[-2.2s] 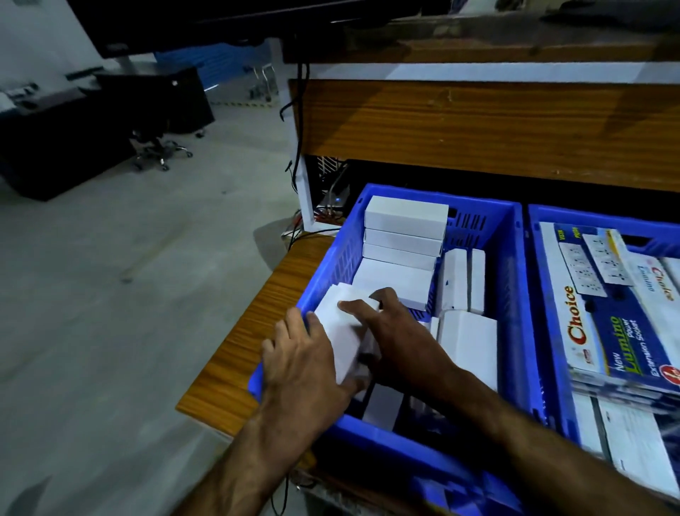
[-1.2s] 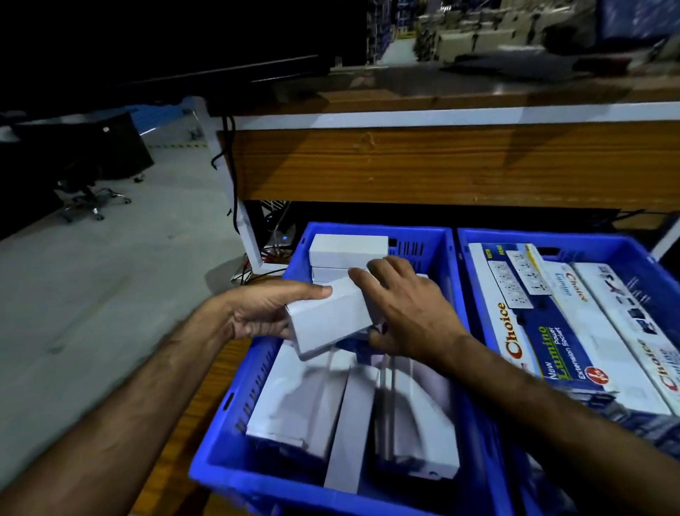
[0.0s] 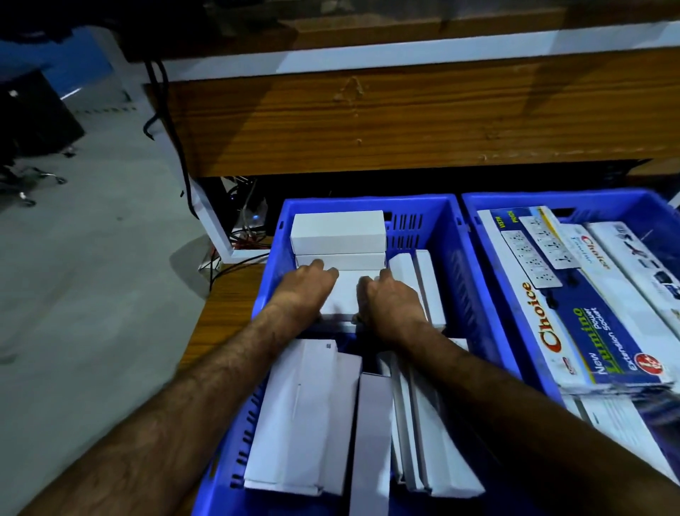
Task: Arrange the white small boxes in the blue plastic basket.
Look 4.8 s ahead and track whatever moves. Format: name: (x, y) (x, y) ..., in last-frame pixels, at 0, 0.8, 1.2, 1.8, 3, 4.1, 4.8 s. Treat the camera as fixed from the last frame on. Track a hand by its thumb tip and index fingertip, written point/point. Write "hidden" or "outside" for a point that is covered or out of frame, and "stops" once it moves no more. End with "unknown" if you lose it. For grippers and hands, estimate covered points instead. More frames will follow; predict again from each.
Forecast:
small white box: (344, 293) (338, 329) stops
small white box: (292, 415) (309, 394) (310, 405) (328, 375) (340, 279) (337, 284) (337, 284)
small white box: (342, 420) (342, 420) (342, 420) (342, 420) (342, 420) (329, 407) (318, 432)
left hand: (318, 297)/(325, 280) (334, 426)/(291, 362) (332, 459)/(302, 371) (339, 388)/(349, 338) (322, 306)/(327, 263) (350, 454)/(309, 362) (382, 369)/(339, 382)
right hand: (355, 314)/(369, 283) (329, 417)/(308, 345) (345, 409)/(312, 365) (386, 395)/(352, 312) (352, 303)/(360, 261) (362, 429)/(356, 378) (349, 407)/(387, 387)

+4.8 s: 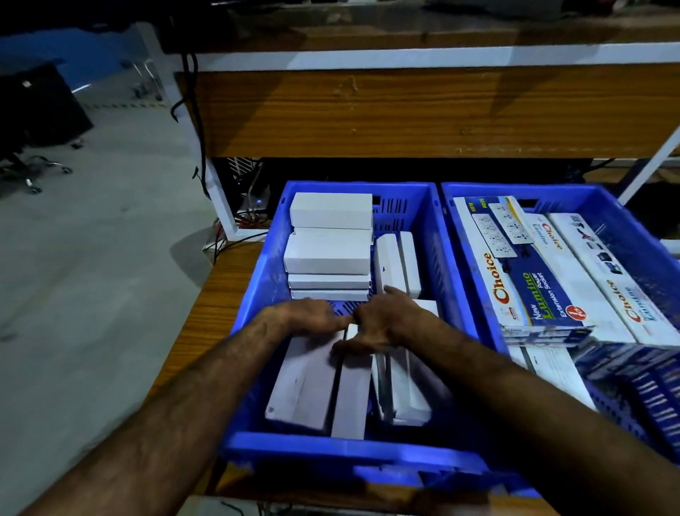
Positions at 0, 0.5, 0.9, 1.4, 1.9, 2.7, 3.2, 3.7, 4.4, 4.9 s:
small white box: (306, 378) (301, 384) (305, 369) (309, 306) (317, 290) (325, 300) (333, 295) (313, 297) (313, 297) hidden
small white box: (354, 388) (356, 391) (357, 395) (357, 395) (357, 395) (357, 395) (357, 395) (347, 383) (321, 329) (327, 297)
left hand: (362, 318)/(326, 334) (325, 333)/(312, 306) (328, 413)/(292, 328) (310, 287)/(318, 306) (330, 298)/(318, 261) (315, 316)/(325, 281) (325, 311)/(330, 281) (329, 364)/(368, 350) (289, 349)/(299, 312) (323, 323)/(324, 277)
right hand: (333, 345)/(367, 336) (336, 358)/(361, 324) (333, 355)/(316, 333) (345, 329)/(342, 261) (338, 323)/(344, 270) (351, 309)/(358, 288) (346, 312)/(355, 283) (343, 389)/(355, 363) (342, 357)/(358, 313) (356, 316)/(350, 270)

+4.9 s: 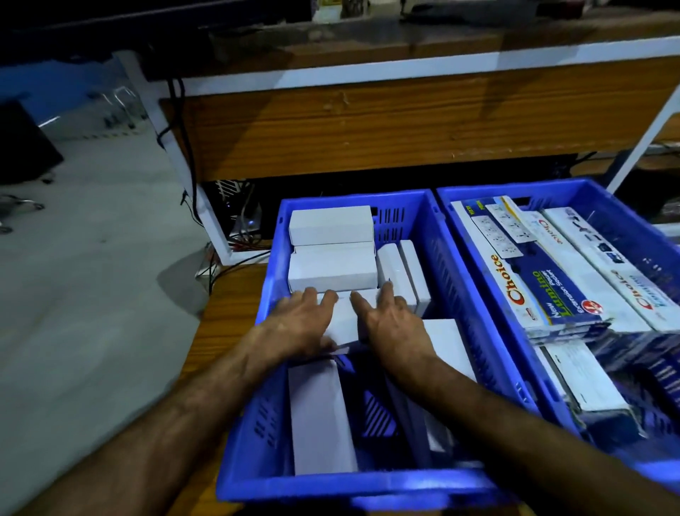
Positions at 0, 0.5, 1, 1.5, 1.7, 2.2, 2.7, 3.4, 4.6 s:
small white box: (342, 317) (347, 309) (360, 307) (350, 329) stops
small white box: (446, 356) (446, 356) (446, 356) (438, 363) (438, 362) (388, 343) (342, 311) (340, 299) (336, 301)
left hand: (337, 343)/(332, 295) (301, 351)/(317, 326) (352, 338)/(354, 293) (416, 359)/(461, 333) (413, 370)/(456, 341) (368, 376)/(381, 309) (319, 371)/(302, 297) (307, 334)/(317, 303) (346, 424)/(326, 355)
right hand: (371, 332)/(359, 286) (376, 346)/(375, 333) (381, 341)/(383, 301) (434, 443)/(451, 404) (442, 404)/(442, 353) (406, 394)/(433, 317) (368, 349)/(363, 285) (375, 323)/(367, 290) (352, 399)/(340, 378)

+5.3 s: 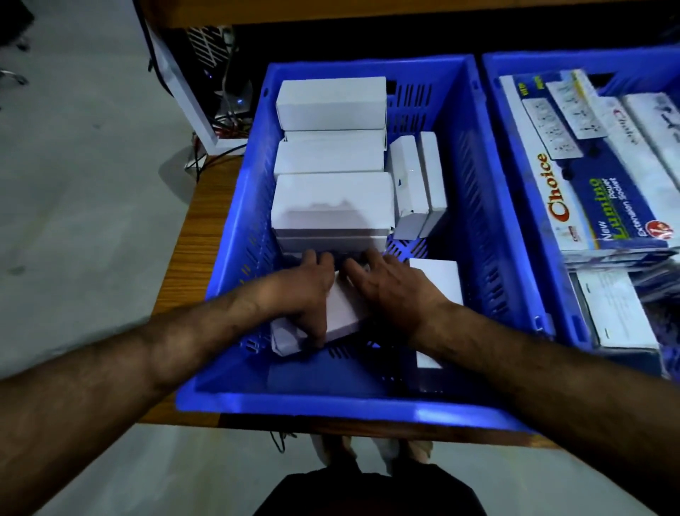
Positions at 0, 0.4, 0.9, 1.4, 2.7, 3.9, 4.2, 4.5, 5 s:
small white box: (327, 312) (334, 310) (337, 290) (336, 284) (301, 305) hidden hidden hidden hidden
small white box: (438, 298) (438, 298) (438, 298) (438, 298) (395, 306) (333, 269) stops
left hand: (314, 349)/(324, 274) (318, 309)/(334, 272) (305, 287)/(317, 257) (312, 291)/(314, 252) (374, 332)/(410, 267) (315, 294)/(315, 237) (332, 289)/(319, 220) (336, 260)/(321, 182) (327, 132)/(313, 59)
right hand: (366, 296)/(349, 258) (360, 294)/(346, 263) (367, 297)/(356, 263) (363, 292)/(358, 255) (422, 330)/(445, 293) (371, 308)/(369, 274) (377, 293)/(379, 233) (367, 283)/(378, 202) (349, 135)/(370, 61)

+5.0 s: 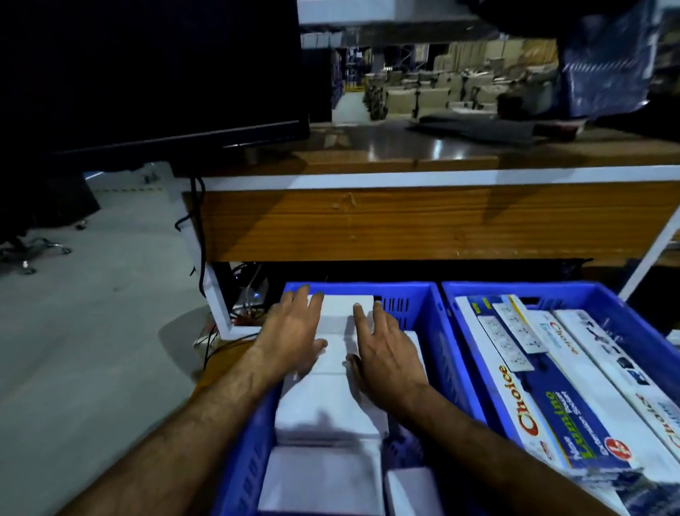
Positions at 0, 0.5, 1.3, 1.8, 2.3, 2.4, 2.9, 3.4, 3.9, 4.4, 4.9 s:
small white box: (322, 479) (322, 479) (322, 479) (322, 479) (322, 479) (322, 479) (322, 479) (325, 487) (319, 485) (314, 492) (330, 505)
small white box: (338, 314) (335, 315) (326, 376) outside outside outside outside outside outside outside outside
left hand: (329, 343)/(321, 292) (320, 345)/(319, 293) (318, 405)/(314, 343) outside/(310, 505) outside outside outside outside outside outside/(323, 508) outside/(306, 475)
right hand: (347, 349)/(362, 299) (348, 334)/(353, 306) (352, 408)/(345, 354) outside outside outside outside/(360, 501) outside/(359, 491) (348, 474)/(349, 436) (344, 481)/(348, 436) (370, 503)/(357, 449)

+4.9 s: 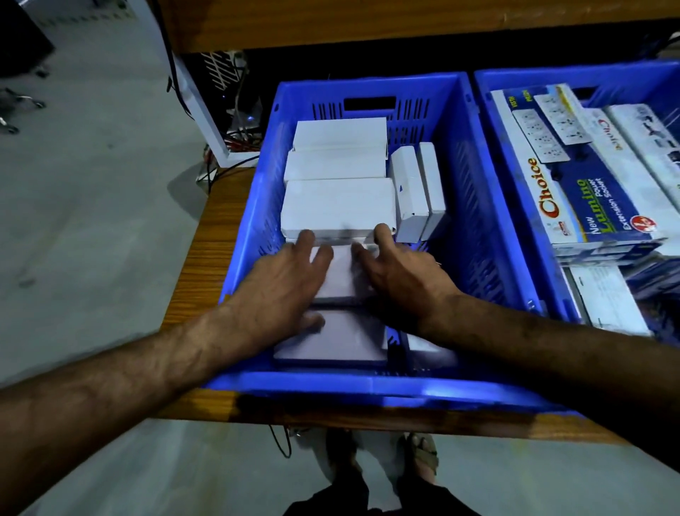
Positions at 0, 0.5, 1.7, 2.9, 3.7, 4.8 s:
small white box: (338, 273) (330, 267) (326, 254) stops
small white box: (427, 343) (427, 343) (425, 293) (336, 327) stops
left hand: (316, 321)/(316, 260) (315, 288)/(313, 242) (396, 295)/(457, 265) (300, 349)/(309, 278) (383, 254)/(376, 207) (405, 172)/(452, 137)
right hand: (377, 281)/(364, 240) (373, 298)/(367, 270) (410, 335)/(471, 290) (381, 344)/(373, 291) (387, 262)/(408, 213) (411, 231)/(438, 171)

